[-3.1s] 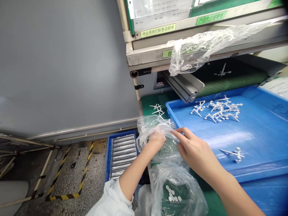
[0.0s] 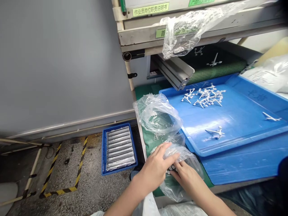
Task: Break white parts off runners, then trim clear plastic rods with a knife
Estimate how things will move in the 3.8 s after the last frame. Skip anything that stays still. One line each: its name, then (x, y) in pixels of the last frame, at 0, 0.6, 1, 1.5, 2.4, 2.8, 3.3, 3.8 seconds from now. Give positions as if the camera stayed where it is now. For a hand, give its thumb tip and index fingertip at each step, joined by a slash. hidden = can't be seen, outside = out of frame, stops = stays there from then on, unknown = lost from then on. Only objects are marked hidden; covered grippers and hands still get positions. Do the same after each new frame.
left hand: (160, 163)/(179, 155) (160, 157)/(179, 149) (159, 156)/(177, 148) stops
right hand: (173, 167)/(170, 162) (176, 159)/(173, 155) (170, 156)/(170, 153) (171, 156)/(168, 154) (169, 154)/(165, 151) (172, 159)/(169, 157) (169, 156)/(167, 154) (162, 158)/(164, 157)

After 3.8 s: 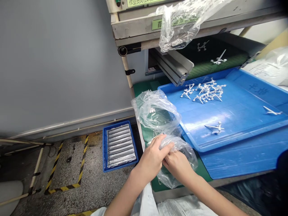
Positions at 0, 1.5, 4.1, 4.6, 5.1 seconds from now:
clear plastic bag: (176, 161) (183, 144) stops
white plastic runner: (217, 128) (202, 122) (186, 136) (185, 137) (182, 138)
small white plastic part: hidden hidden (192, 150) (191, 151) (187, 147)
left hand: (158, 152)/(174, 144) (164, 140)/(173, 131) (178, 145)/(185, 136) (177, 143)/(187, 136) (177, 141)/(182, 136)
right hand: (161, 155)/(164, 153) (206, 121)/(202, 121) unknown

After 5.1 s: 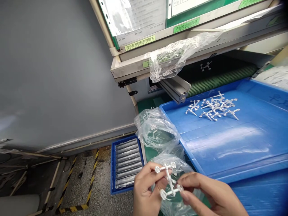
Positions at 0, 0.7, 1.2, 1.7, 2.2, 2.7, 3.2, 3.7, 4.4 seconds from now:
white plastic runner: (169, 179) (162, 176) (163, 181) (166, 178) (158, 180) (161, 188) (166, 194) (159, 189) (162, 175)
small white plastic part: (180, 188) (182, 172) hidden hidden hidden hidden hidden hidden hidden
small white plastic part: hidden hidden (175, 178) (174, 172) (179, 181) (182, 192) (180, 193) (177, 194) hidden
left hand: (169, 178)/(173, 173) (158, 174)/(163, 175) (167, 179)/(169, 178) (159, 175)/(168, 171) (159, 177)/(158, 173) (169, 188)/(164, 182) (178, 201)/(169, 186) (177, 200)/(164, 182) (172, 185)/(164, 162)
right hand: (183, 190)/(178, 189) (179, 174)/(178, 173) (172, 180)/(171, 188) (172, 173)/(180, 183) (176, 182)/(171, 184) (180, 193)/(172, 188) (182, 196)/(168, 184) (182, 197)/(164, 182) (189, 157)/(189, 166)

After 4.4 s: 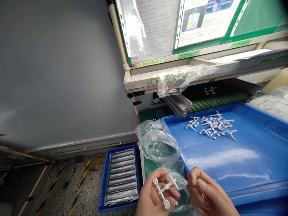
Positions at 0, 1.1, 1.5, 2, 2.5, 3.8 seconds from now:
white plastic runner: (166, 188) (152, 183) (153, 184) (156, 186) (156, 189) outside
small white plastic part: hidden hidden hidden hidden (164, 198) (169, 207)
left hand: (175, 199)/(168, 175) (155, 183)/(158, 184) (156, 182)/(161, 182) (156, 184)/(161, 181) (153, 185)/(158, 184) (170, 214)/(173, 206)
right hand: (191, 172)/(191, 182) (152, 146)/(153, 143) (158, 174)/(164, 186) (159, 186)/(168, 195) (164, 195)/(167, 201) (167, 210)/outside

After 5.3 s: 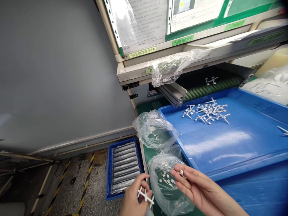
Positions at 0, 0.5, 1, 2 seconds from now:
white plastic runner: (146, 197) (152, 206) outside hidden
left hand: (149, 192)/(150, 179) (157, 200)/(161, 206) (158, 214)/(164, 207) unknown
right hand: (183, 172)/(176, 168) (166, 173)/(171, 183) (182, 178)/(174, 171) (200, 177)/(190, 162)

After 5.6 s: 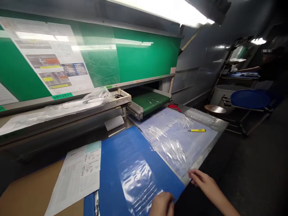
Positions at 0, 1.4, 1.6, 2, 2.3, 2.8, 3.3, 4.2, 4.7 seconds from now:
bunch of clear plastic rods: (170, 146) (175, 143) (173, 142) (170, 139) (174, 140) (171, 159) (164, 192) outside outside
left hand: (171, 192)/(175, 191) (177, 145)/(172, 143) (175, 147)/(171, 143) (171, 144)/(163, 139) (179, 142)/(172, 141) unknown
right hand: (190, 172)/(185, 175) (174, 146)/(174, 146) (175, 144)/(174, 144) (180, 143)/(177, 143) (181, 137)/(176, 135) unknown

